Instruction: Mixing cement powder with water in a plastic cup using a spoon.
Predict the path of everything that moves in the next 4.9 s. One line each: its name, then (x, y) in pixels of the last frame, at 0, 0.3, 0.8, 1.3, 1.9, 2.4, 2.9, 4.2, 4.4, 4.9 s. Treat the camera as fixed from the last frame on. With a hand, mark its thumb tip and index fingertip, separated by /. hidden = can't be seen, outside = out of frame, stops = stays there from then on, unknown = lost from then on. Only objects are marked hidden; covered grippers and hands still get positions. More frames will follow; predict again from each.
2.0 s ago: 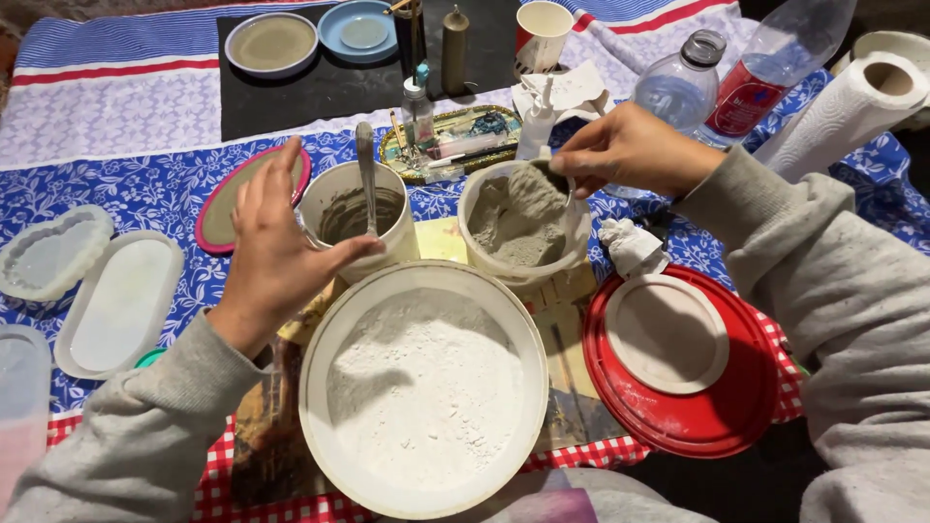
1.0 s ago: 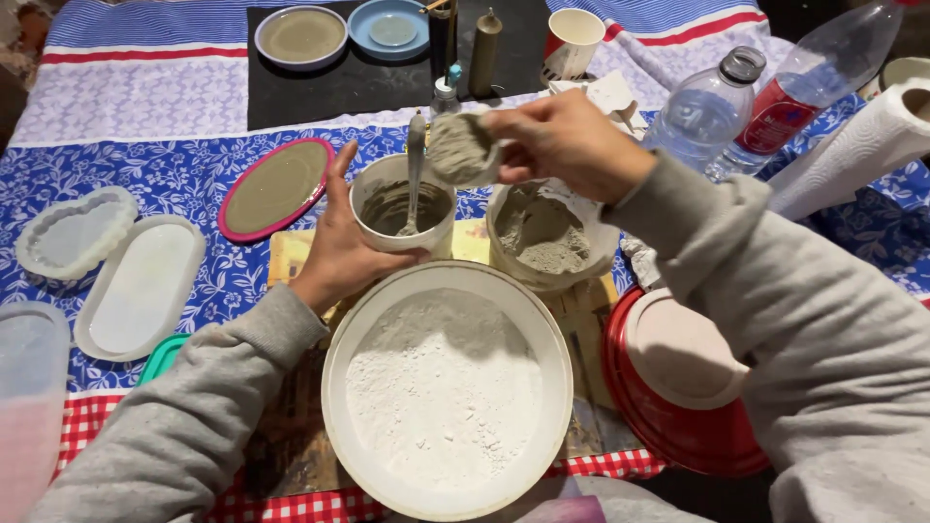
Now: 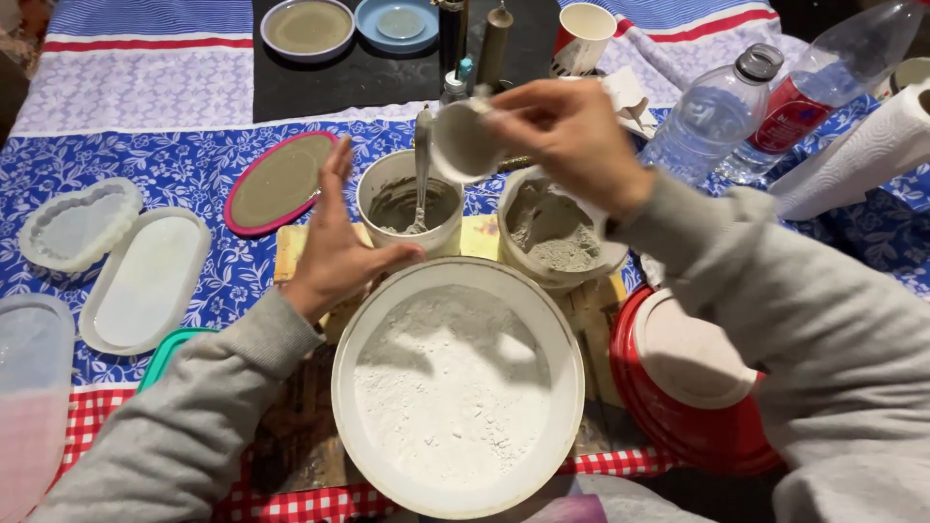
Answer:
small white scoop cup: (468, 139) (571, 206) (537, 214) (535, 232) (576, 197) (562, 153) (426, 168) (552, 228) (552, 235) (541, 236)
left hand: (427, 257)/(345, 137) (463, 229)/(455, 206) (549, 283)/(514, 186) (548, 281)/(510, 187) (456, 239)/(390, 115) (431, 250)/(357, 130) (440, 247)/(358, 126) (554, 274)/(532, 167) (554, 273)/(525, 156) (554, 277)/(524, 143)
right hand: (492, 125)/(489, 108) (577, 194)/(589, 179) (530, 223)/(557, 209) (535, 235)/(550, 221) (597, 175)/(593, 180) (596, 123)/(583, 141) (422, 182)/(431, 153) (566, 243)/(550, 215) (559, 250)/(558, 230) (548, 223)/(546, 220)

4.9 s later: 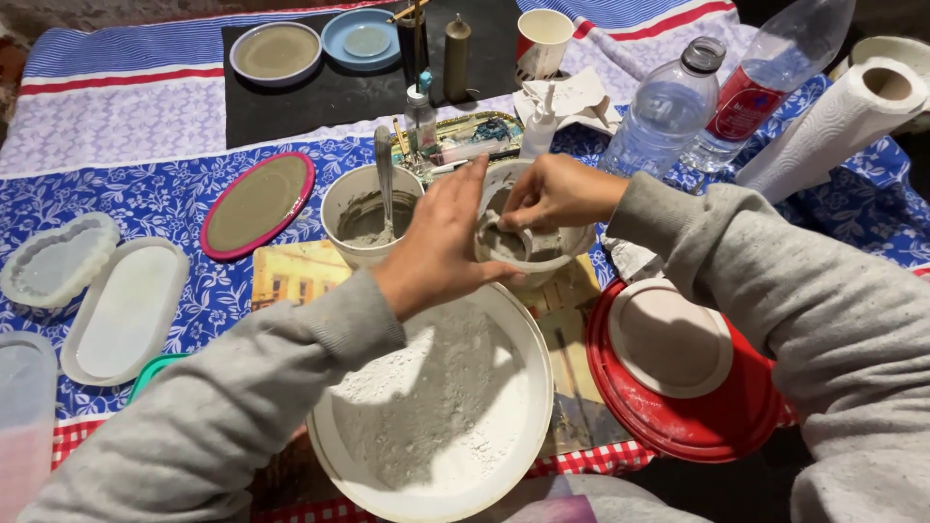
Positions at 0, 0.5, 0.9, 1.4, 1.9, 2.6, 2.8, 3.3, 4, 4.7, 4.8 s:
small white scoop cup: (506, 240) (528, 187) (471, 144) (352, 186) (438, 160) (560, 168) (563, 168) (557, 172) (521, 191) (483, 245) (484, 245)
left hand: (518, 280)/(474, 151) (380, 223)/(322, 145) (397, 260)/(306, 153) (403, 258)/(310, 151) (400, 248)/(320, 152) (491, 285)/(444, 228) (497, 285)/(449, 223) (517, 285)/(457, 229) (440, 235)/(420, 219) (341, 282)/(326, 253) (340, 281)/(323, 251)
right hand: (510, 227)/(510, 224) (548, 150)/(541, 162) (497, 105)/(495, 130) (386, 228)/(356, 177) (456, 148)/(459, 130) (602, 150)/(587, 147) (602, 150)/(588, 149) (597, 153)/(581, 155) (514, 203)/(527, 177) (485, 246)/(493, 231) (491, 235)/(498, 226)

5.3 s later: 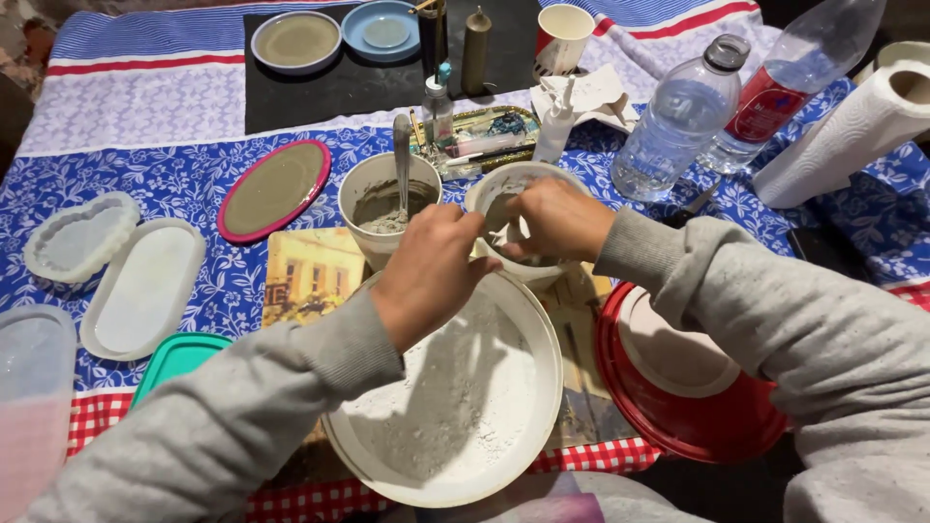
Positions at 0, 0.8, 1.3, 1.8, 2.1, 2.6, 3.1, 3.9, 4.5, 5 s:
small white scoop cup: (504, 224) (515, 228) (551, 189) (563, 175) (522, 155) (384, 178) (424, 151) (444, 303) (414, 377) (448, 440)
large white powder bucket: (442, 381) (442, 381) (442, 381) (442, 381) (442, 381) (442, 381) (442, 381) (472, 378) stops
left hand: (499, 265)/(480, 232) (511, 259)/(482, 223) (510, 278)/(473, 237) (448, 259)/(409, 227) (401, 259)/(354, 220) (366, 269)/(313, 222) (353, 267)/(312, 236) (379, 324)/(382, 309) (378, 300)/(383, 298) (372, 295)/(383, 299)
right hand: (507, 245)/(510, 221) (521, 209)/(522, 212) (577, 155)/(567, 169) (590, 141)/(568, 162) (556, 125)/(541, 143) (395, 202)/(384, 152) (445, 135)/(446, 119) (437, 324)/(469, 290) (406, 403)/(402, 345) (452, 440)/(457, 410)

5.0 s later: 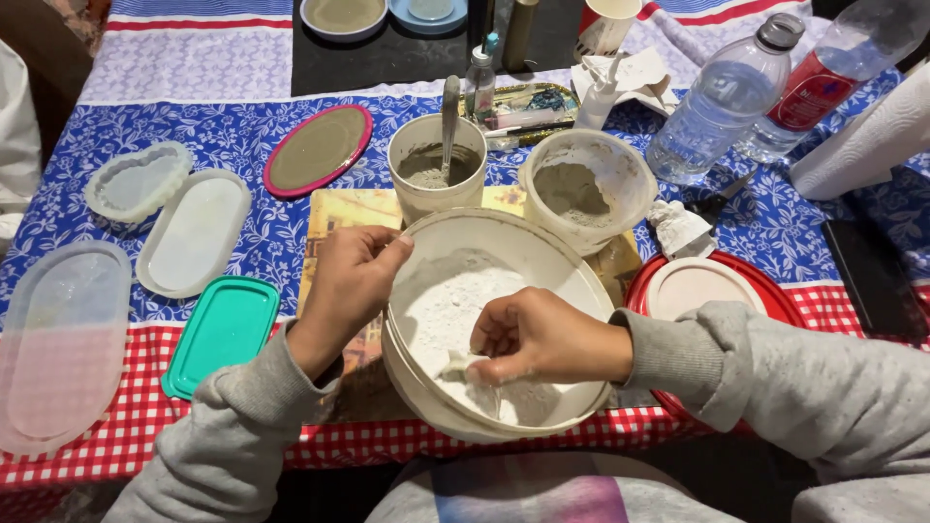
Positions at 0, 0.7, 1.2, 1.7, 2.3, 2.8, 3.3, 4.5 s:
small white scoop cup: (472, 381) (502, 232) (455, 127) (444, 128) (489, 257) (476, 245) (485, 258) (495, 311)
large white powder bucket: (500, 323) (482, 325) (482, 326) (482, 326) (474, 322) (469, 300) (472, 303) (482, 321)
left hand: (408, 240)/(416, 248) (385, 269)/(369, 258) (367, 276)/(350, 260) (369, 285)/(363, 279) (377, 278)/(366, 218) (421, 216)/(423, 181) (418, 208)/(431, 184) (389, 270)/(411, 255)
right hand: (476, 379)/(482, 356) (534, 198)/(519, 214) (453, 120)/(482, 101) (445, 160)/(448, 100) (499, 290)/(502, 223) (493, 285)/(479, 225) (500, 291)/(481, 242) (513, 277)/(504, 285)

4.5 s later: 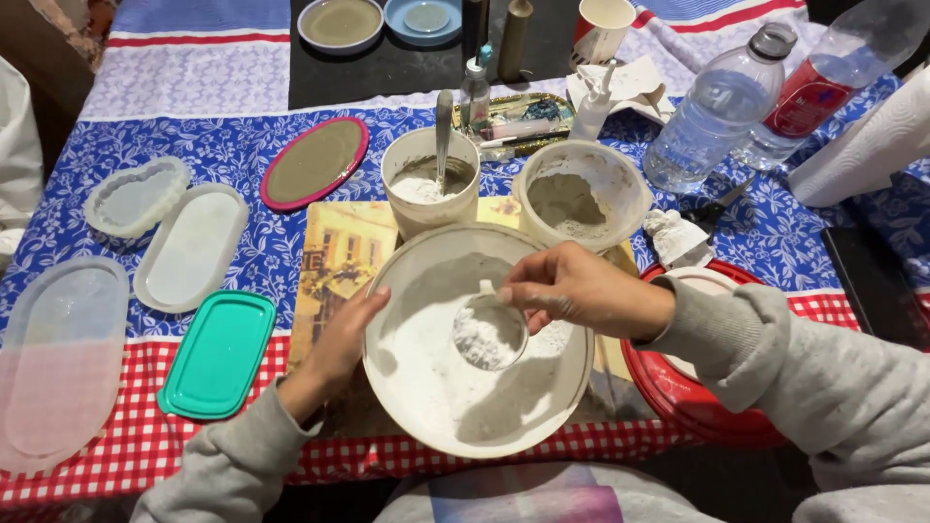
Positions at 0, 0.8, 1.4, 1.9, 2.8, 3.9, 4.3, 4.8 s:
small white scoop cup: (490, 331) (450, 130) (434, 133) (502, 295) (509, 265) (478, 414) (502, 341) (518, 283)
large white powder bucket: (478, 340) (486, 343) (486, 343) (509, 340) (482, 313) (503, 341) (493, 334) (474, 340)
left hand: (384, 290)/(406, 273) (328, 298)/(355, 281) (336, 305)/(364, 294) (404, 318)/(406, 282) (413, 256)/(418, 197) (418, 250)/(440, 235) (391, 266)/(414, 252) (359, 283)/(392, 274)
right hand: (506, 297)/(499, 304) (462, 122)/(477, 103) (442, 162)/(444, 105) (508, 295)/(522, 271) (502, 302)/(520, 240) (469, 401)/(479, 377) (513, 307)/(507, 316) (541, 248)/(526, 261)

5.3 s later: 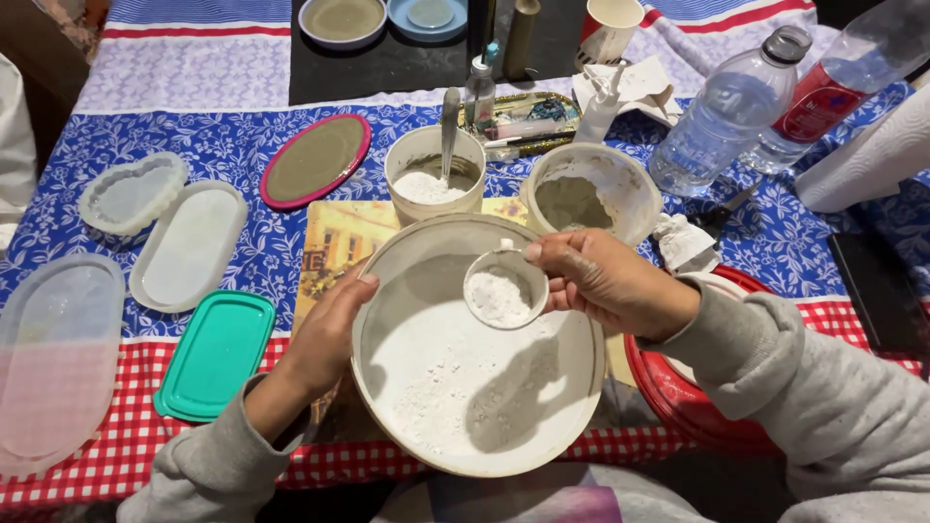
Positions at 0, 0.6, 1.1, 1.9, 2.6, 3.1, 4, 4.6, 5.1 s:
small white scoop cup: (504, 288) (439, 146) (438, 145) (503, 330) (494, 354) stops
large white powder bucket: (478, 344) (465, 367) (465, 365) (478, 365) (469, 395) (453, 373) (511, 353) stops
round white lid: (702, 323) (702, 323) (702, 323) (702, 323) (702, 323) (712, 327) (686, 339) (625, 206) (603, 199)
left hand: (367, 278)/(394, 255) (354, 307)/(382, 284) (356, 306)/(382, 284) (362, 312)/(377, 286) (352, 348)/(387, 338) (354, 376)/(355, 348) (408, 335)/(394, 299) (382, 344)/(383, 311) (316, 345)/(357, 311)
right hand: (534, 247)/(513, 264) (440, 163)/(456, 111) (451, 174)/(457, 121) (503, 353)/(502, 300) (702, 268)/(708, 230) (773, 353)/(794, 361) (751, 305)/(765, 300) (682, 189)/(692, 205) (608, 196)/(629, 134)

